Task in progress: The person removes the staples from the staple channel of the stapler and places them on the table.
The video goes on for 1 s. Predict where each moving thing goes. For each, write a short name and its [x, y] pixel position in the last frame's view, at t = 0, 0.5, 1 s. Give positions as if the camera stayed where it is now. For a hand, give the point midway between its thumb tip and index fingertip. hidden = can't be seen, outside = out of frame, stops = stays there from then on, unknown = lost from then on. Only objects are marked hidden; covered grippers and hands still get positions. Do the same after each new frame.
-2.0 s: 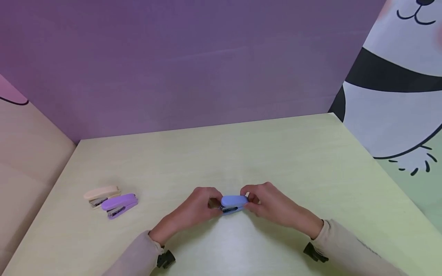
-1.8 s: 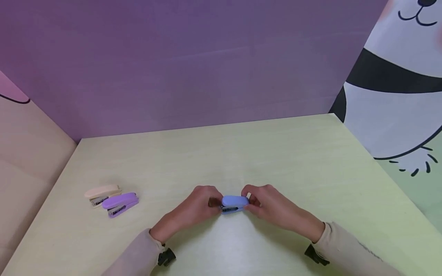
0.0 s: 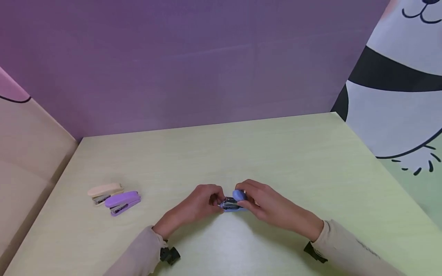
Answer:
blue stapler: [235, 202] [242, 203] [247, 203]
right hand: [245, 197] [259, 195] [267, 195]

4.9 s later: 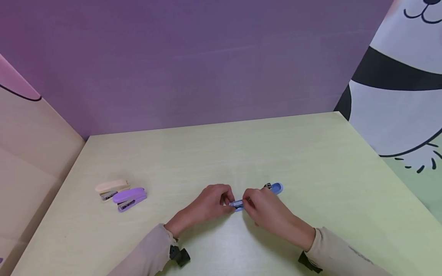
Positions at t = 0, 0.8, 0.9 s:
blue stapler: [239, 205] [252, 202] [252, 201]

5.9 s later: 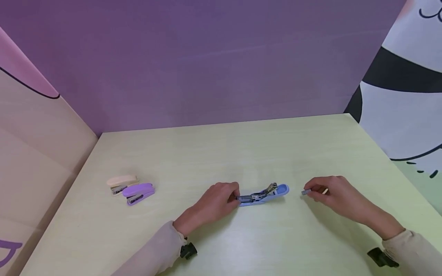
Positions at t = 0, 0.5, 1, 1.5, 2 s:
blue stapler: [263, 195] [267, 191] [271, 178] [272, 172] [271, 171]
strip of staples: [306, 192] [303, 183] [305, 179] stops
left hand: [246, 199] [247, 191] [254, 179] [257, 174] [247, 171]
right hand: [311, 191] [308, 183] [310, 179] [311, 180] [315, 178]

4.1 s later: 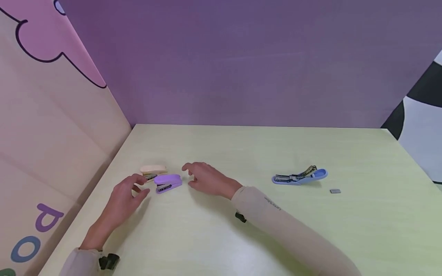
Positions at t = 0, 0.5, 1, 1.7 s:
left hand: [159, 185] [168, 185] [172, 184] [177, 181]
right hand: [197, 175] [187, 175] [186, 180] [191, 179]

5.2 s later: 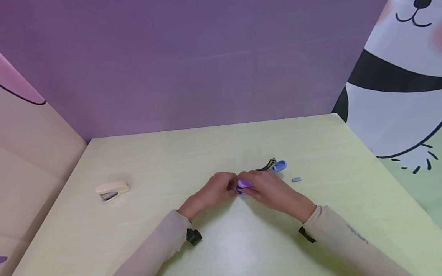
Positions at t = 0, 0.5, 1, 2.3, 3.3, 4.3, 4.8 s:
purple stapler: [244, 186] [244, 187] [252, 187] [261, 188] [261, 188] [247, 191] [244, 191]
right hand: [249, 185] [249, 186] [263, 181] [281, 184] [285, 178] [258, 182] [256, 188]

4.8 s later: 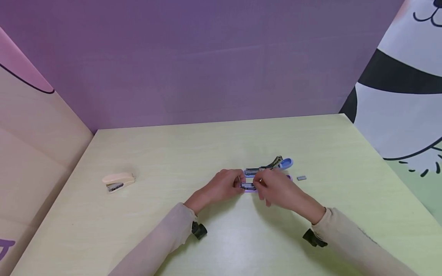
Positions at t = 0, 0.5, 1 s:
purple stapler: [249, 187] [259, 184] [249, 187]

